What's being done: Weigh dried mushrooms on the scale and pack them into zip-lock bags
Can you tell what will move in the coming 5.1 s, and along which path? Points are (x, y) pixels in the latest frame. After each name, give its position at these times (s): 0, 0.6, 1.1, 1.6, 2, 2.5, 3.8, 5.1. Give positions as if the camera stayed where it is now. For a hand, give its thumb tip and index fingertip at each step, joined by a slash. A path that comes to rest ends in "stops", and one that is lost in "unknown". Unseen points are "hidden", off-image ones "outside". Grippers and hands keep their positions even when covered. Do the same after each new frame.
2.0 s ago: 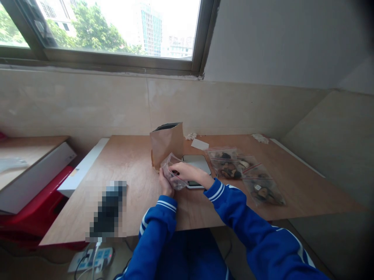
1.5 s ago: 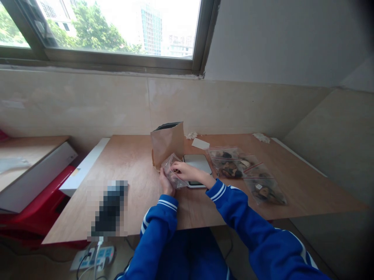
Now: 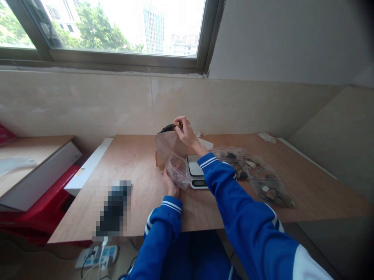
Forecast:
clear zip-lock bag: (178, 171) (177, 172) (178, 171) (176, 171) (177, 171) (177, 171) (197, 186) (179, 190)
clear zip-lock bag: (238, 171) (238, 171) (238, 171) (238, 171) (238, 171) (238, 171) (238, 171) (252, 177)
small dried mushroom bit: hidden hidden hidden (178, 174) (183, 136) (176, 127) hidden hidden
left hand: (166, 169)/(170, 162) (166, 168)/(173, 162) (169, 166)/(173, 159) (166, 167)/(175, 161) (165, 167)/(172, 161) (166, 167)/(169, 161) (182, 170)/(184, 171) (181, 191)/(179, 179)
right hand: (177, 126)/(173, 123) (181, 159)/(175, 165) (175, 179)/(170, 172) (180, 177)/(176, 180) (177, 140)/(178, 140) (174, 127)/(173, 128) (199, 166)/(193, 167) (240, 174)/(239, 172)

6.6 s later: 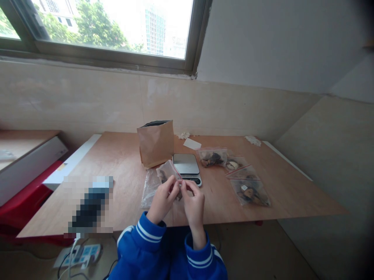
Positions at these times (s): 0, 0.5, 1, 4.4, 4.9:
clear zip-lock bag: (171, 179) (180, 173) (164, 164) (159, 166) (159, 167)
handful of dried mushroom slices: hidden (182, 175) (165, 167) (160, 172) (162, 173)
dark dried mushroom piece: hidden (177, 171) (162, 166) hidden hidden
left hand: (179, 184)/(175, 191) (158, 170)/(167, 174) (156, 162)/(164, 159) unknown
right hand: (185, 181)/(180, 182) (197, 170)/(192, 171) (169, 164)/(165, 160) (157, 169)/(155, 170) (157, 176)/(154, 170)

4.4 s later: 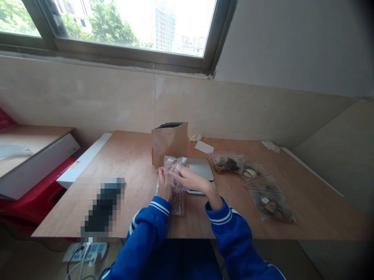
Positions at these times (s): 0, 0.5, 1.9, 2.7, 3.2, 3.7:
handful of dried mushroom slices: (174, 178) (176, 178) (177, 115) (177, 123) hidden hidden
right hand: (171, 174)/(168, 175) (170, 182)/(167, 175) (177, 116)/(179, 116) (177, 125)/(173, 124) (178, 176)/(170, 173) (178, 174)/(176, 175)

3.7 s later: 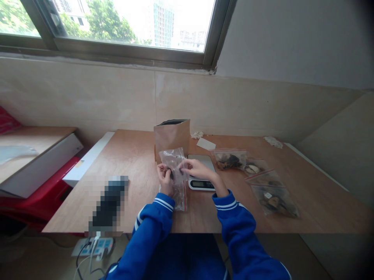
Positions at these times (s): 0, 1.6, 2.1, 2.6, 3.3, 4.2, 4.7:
clear zip-lock bag: (174, 165) (171, 163) (170, 164) (171, 165) (184, 175) (183, 190) (173, 192)
dark dried mushroom piece: (171, 175) (190, 126) (175, 119) (172, 122) hidden hidden hidden
left hand: (171, 169)/(165, 168) (161, 164)/(161, 167) (161, 166)/(162, 168) (161, 165)/(162, 168) (173, 169)/(172, 170) (172, 164)/(171, 168) (174, 178)/(170, 180)
right hand: (181, 171)/(179, 172) (188, 124)/(184, 122) (175, 116)/(171, 116) (173, 118)/(172, 119) (189, 157)/(187, 161) (198, 168)/(191, 174) (211, 175)/(209, 171)

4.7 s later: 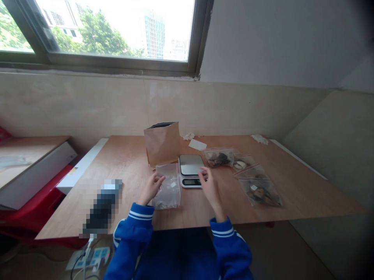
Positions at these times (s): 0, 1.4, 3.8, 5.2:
zip-lock bag of dried mushrooms: (261, 192) (185, 175) (169, 166) (167, 168)
dark and tan dried mushroom pieces: hidden hidden (170, 168) (174, 124)
left hand: (167, 177)/(163, 180) (188, 179)/(184, 183) unknown
right hand: (201, 172)/(200, 169) (203, 184)/(204, 177) (164, 168)/(164, 161) (170, 124)/(170, 121)

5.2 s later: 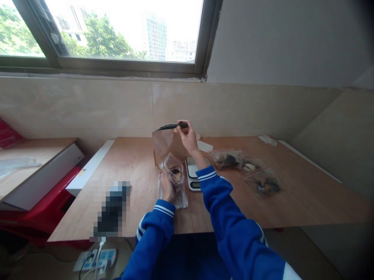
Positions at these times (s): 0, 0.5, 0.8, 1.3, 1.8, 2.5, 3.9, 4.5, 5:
zip-lock bag of dried mushrooms: (173, 170) (173, 170) (173, 170) (173, 170) (173, 168) (178, 167) stops
dark and tan dried mushroom pieces: (182, 126) (171, 123) (174, 125) (176, 127) hidden hidden hidden hidden hidden
dark dried mushroom piece: (175, 171) (175, 172) (175, 172) (176, 171) (176, 169) (181, 164) (172, 124) (170, 125) hidden
left hand: (166, 169)/(170, 167) (166, 169)/(170, 166) (166, 168)/(171, 166) (166, 168)/(172, 167) (167, 170)/(174, 168) (172, 169)/(178, 166) (173, 169)/(178, 169) (173, 169)/(176, 167) (177, 171)/(177, 163)
right hand: (178, 127)/(178, 123) (170, 128)/(166, 125) (172, 131)/(169, 127) (182, 130)/(171, 125) (181, 157)/(175, 162) (175, 172)/(174, 168) (172, 120)/(168, 121) (167, 125)/(164, 126) (181, 163)/(183, 166)

